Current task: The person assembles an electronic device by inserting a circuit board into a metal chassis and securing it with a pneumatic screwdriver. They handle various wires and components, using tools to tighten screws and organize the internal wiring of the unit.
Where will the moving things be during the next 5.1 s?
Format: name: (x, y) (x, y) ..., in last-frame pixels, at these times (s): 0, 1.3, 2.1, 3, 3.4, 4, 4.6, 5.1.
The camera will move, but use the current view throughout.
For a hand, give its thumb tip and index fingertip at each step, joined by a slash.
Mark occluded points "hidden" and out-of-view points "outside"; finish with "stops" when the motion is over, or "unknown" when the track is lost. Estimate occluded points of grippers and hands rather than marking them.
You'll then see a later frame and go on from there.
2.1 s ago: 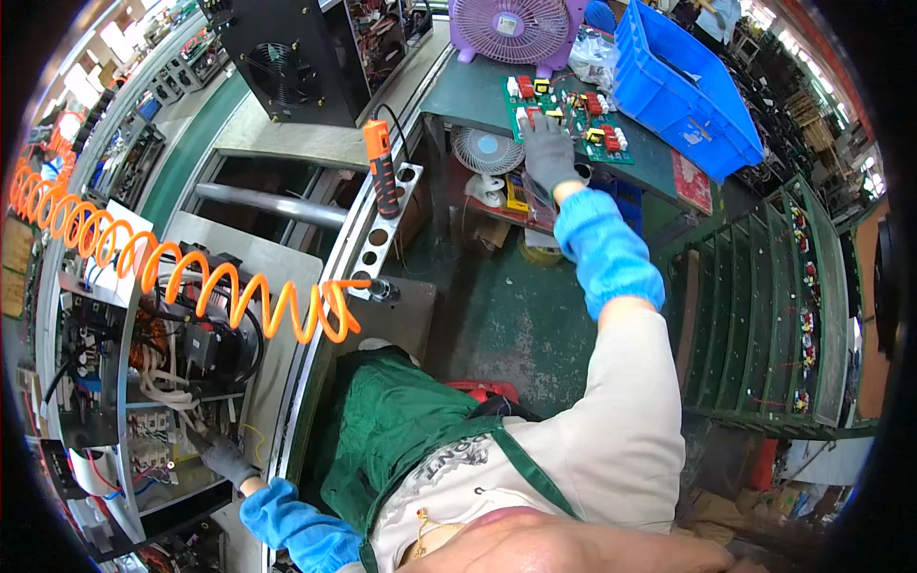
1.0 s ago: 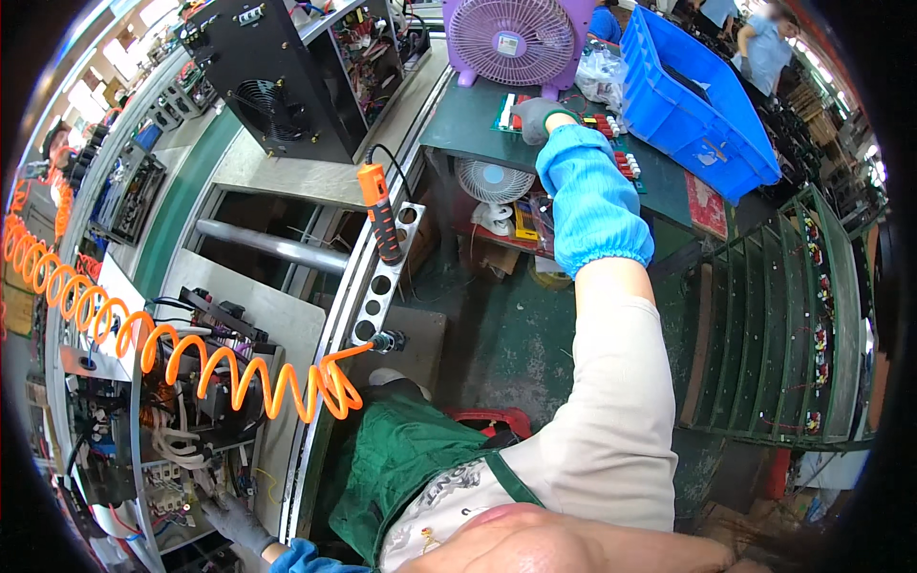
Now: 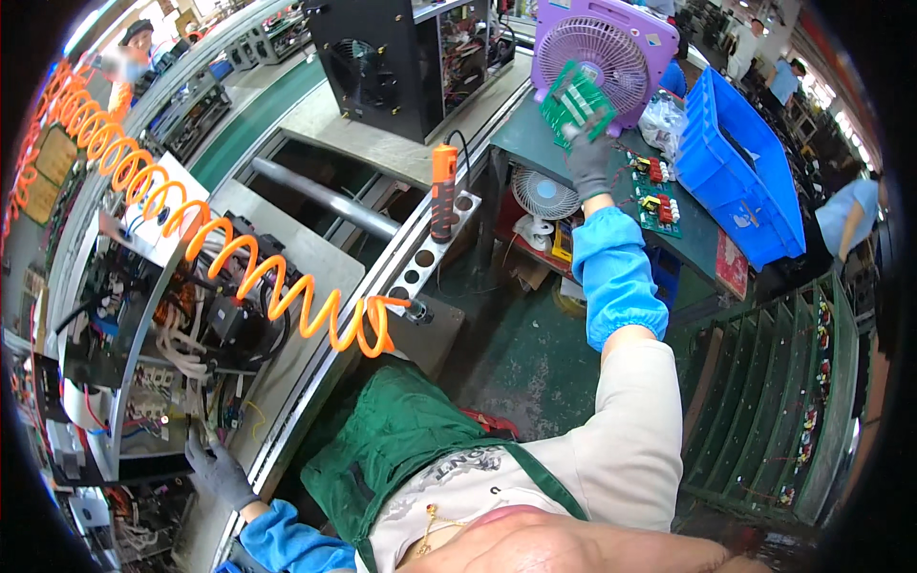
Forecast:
green circuit board with twisted lead: (576, 103) (246, 476) (202, 468) (179, 432) (170, 424) (156, 418) (177, 410) (166, 404)
left hand: (208, 438)/(191, 431) (270, 482)/(240, 477) (226, 460)/(202, 457) (205, 443)/(178, 427) (194, 431)/(169, 420) (159, 444)/(132, 423) (158, 430)/(164, 413) (157, 428)/(161, 409)
right hand: (569, 126)/(586, 107) (293, 499)/(288, 483) (227, 466)/(206, 466) (173, 384)/(183, 384) (175, 385)/(156, 366) (161, 389)/(161, 374) (174, 378)/(175, 365) (159, 382)/(163, 363)

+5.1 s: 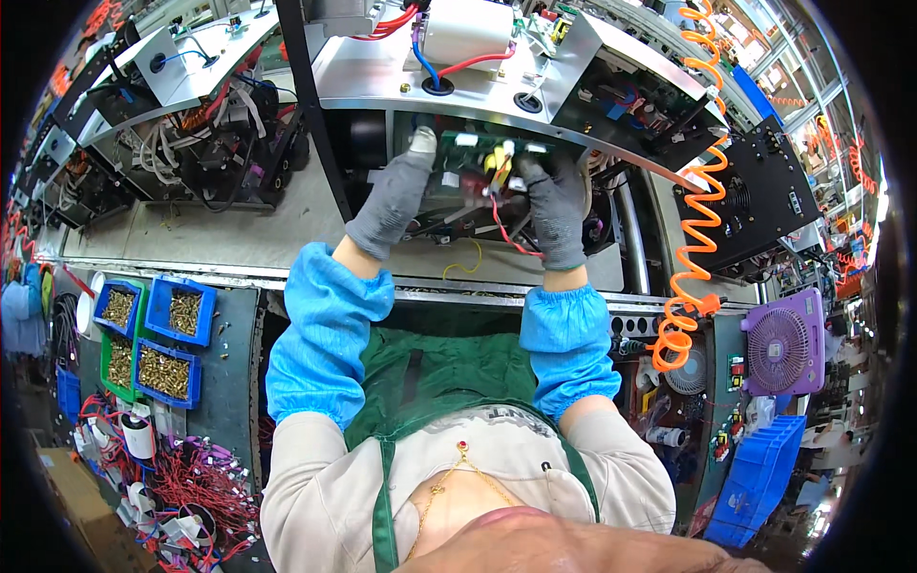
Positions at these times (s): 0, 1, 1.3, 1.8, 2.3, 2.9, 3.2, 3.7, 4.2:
left hand: (424, 148)/(434, 142) (475, 147)/(429, 114) (492, 160)/(449, 125) (476, 155)/(435, 105) (484, 176)/(444, 125) (488, 226)/(490, 218) (415, 280)/(412, 256) (197, 437)/(188, 443) (191, 429)/(190, 434)
right hand: (528, 156)/(529, 148) (512, 221)/(522, 211) (500, 221)/(507, 222) (515, 231)/(514, 227) (508, 239)/(519, 230) (552, 201)/(547, 196) (547, 193)/(544, 186) (539, 194)/(538, 176) (539, 196)/(538, 175)

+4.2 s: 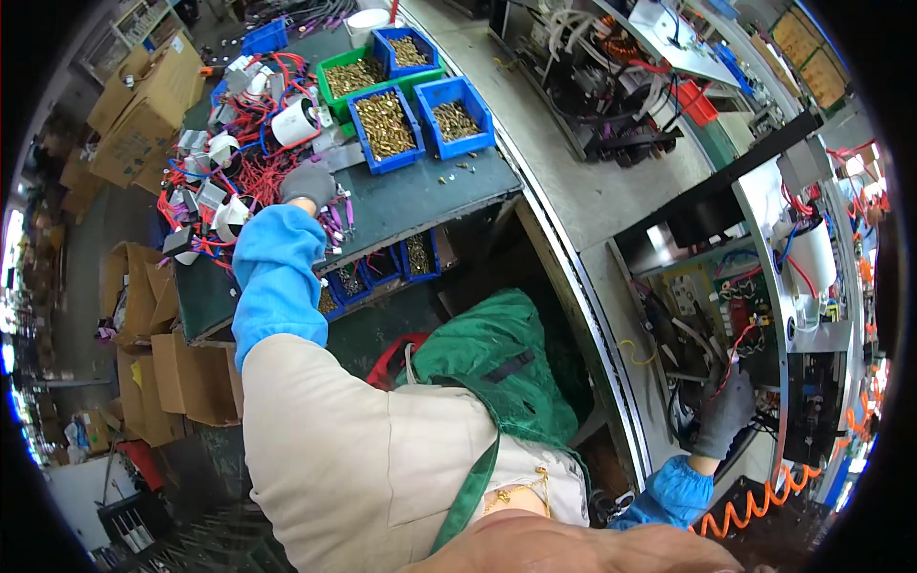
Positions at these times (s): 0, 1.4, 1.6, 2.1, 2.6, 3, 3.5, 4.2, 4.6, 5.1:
thin red-black wire with white connector: hidden hidden hidden (342, 180) (430, 250) (538, 338) (661, 443) (654, 421) (649, 417) (643, 416)
left hand: (330, 177)/(322, 179) (188, 7)/outside (359, 190)/(337, 176) (344, 181)/(344, 168) (411, 122)/(445, 69) (621, 438)/(668, 438) (698, 351)/(711, 343) (699, 348)/(697, 352) (701, 342)/(698, 341) (683, 350)/(684, 350)
right hand: (718, 372)/(731, 361) (719, 372)/(734, 355) (716, 372)/(734, 353) (720, 367)/(732, 355) (721, 409)/(734, 398) (627, 436)/(652, 410) (712, 444)/(711, 438) (717, 366)/(719, 370) (719, 370)/(723, 375) (719, 374)/(722, 380)

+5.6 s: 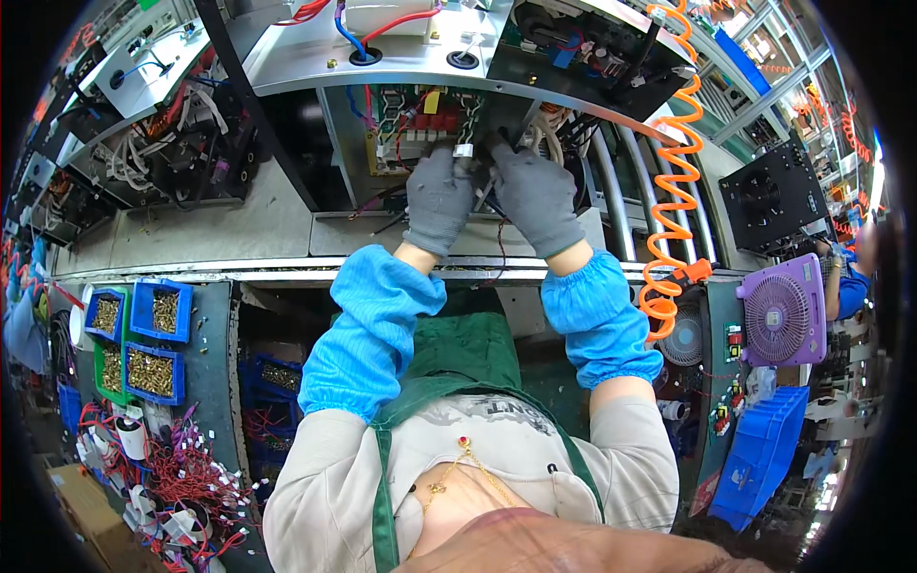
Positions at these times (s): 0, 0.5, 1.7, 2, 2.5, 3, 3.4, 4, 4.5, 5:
thin red-black wire with white connector: (502, 251) (520, 255) (525, 182) (542, 185) (559, 186) (538, 199) (538, 199) (538, 199) hidden hidden
left hand: (460, 163)/(454, 159) (451, 163)/(449, 149) (438, 201)/(444, 204) (420, 196)/(421, 189) (404, 194)/(409, 185) (395, 191)/(397, 179) (438, 185)/(427, 173) (395, 217)/(399, 196) (355, 226)/(353, 203) (372, 223)/(364, 213)
right hand: (498, 169)/(495, 145) (518, 188)/(527, 158) (469, 193)/(467, 179) (504, 195)/(510, 187) (520, 183)/(520, 185) (456, 187)/(455, 183) (446, 179)/(453, 175) (428, 192)/(420, 171) (439, 206)/(438, 196) (416, 206)/(402, 199)

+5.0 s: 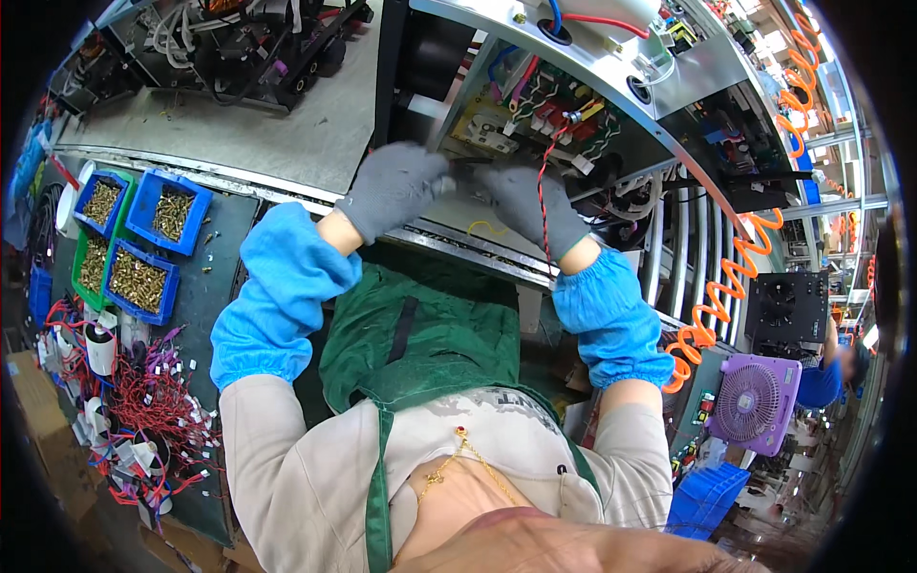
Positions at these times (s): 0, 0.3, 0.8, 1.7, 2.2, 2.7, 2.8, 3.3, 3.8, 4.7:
thick red cable with purple ends: hidden hidden (194, 490) (194, 490) (194, 490) (194, 490) (194, 490) (182, 505) (178, 529) (596, 242)
white cylindrical capacitor with bracket and wires: (138, 458) (138, 458) (138, 458) (138, 458) (147, 477) (148, 524) (170, 531) stops
left hand: (445, 189)/(438, 175) (473, 162)/(471, 150) (402, 207)/(400, 173) (178, 467)/(187, 477) (152, 458)/(137, 455) (156, 524)/(149, 526) (152, 536)/(146, 545) (191, 479)/(197, 484) (170, 562)/(191, 563) (561, 273)/(597, 216)
right hand: (497, 189)/(484, 176) (501, 163)/(500, 159) (500, 141)/(502, 121) (462, 199)/(453, 190) (433, 210)/(427, 202) (420, 219)/(421, 211) (424, 224)/(425, 216) (429, 243)/(427, 235) (438, 261)/(436, 255) (651, 297)/(658, 289)

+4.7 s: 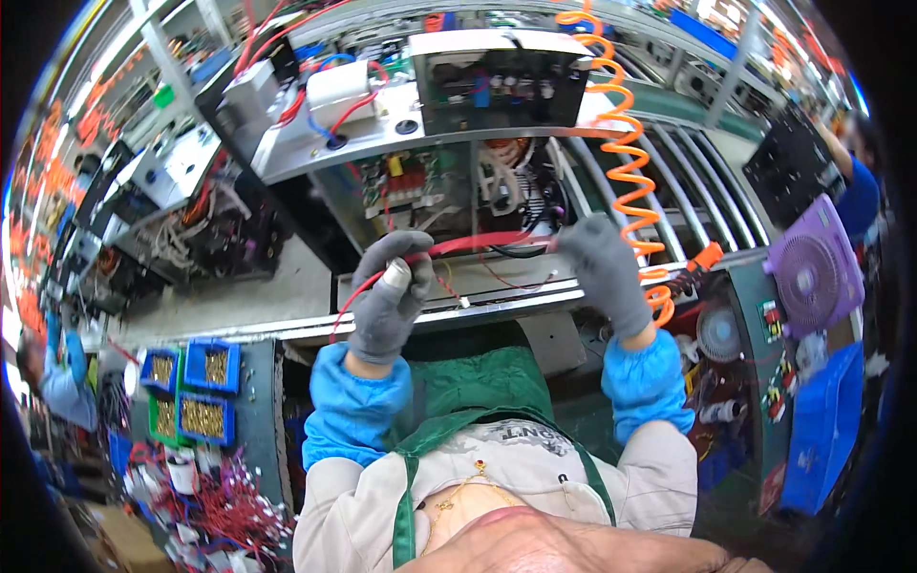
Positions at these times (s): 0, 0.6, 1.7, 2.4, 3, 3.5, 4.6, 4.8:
thick red cable with purple ends: (444, 245) (467, 100) (475, 129) (471, 142) (469, 120) (519, 112) (520, 118) (515, 118)
left hand: (422, 281)/(415, 228) (511, 117)/(505, 82) (516, 101)/(501, 88) (543, 163)/(537, 150) (543, 199)/(545, 197) (462, 250)/(456, 235) (456, 227)/(454, 213) (456, 227)/(452, 218)
right hand: (564, 254)/(563, 243) (552, 129)/(556, 123) (553, 116)/(553, 112) (548, 137)/(554, 135) (539, 170)/(547, 173) (501, 211)/(504, 211) (480, 222)/(483, 220) (508, 212)/(503, 208)

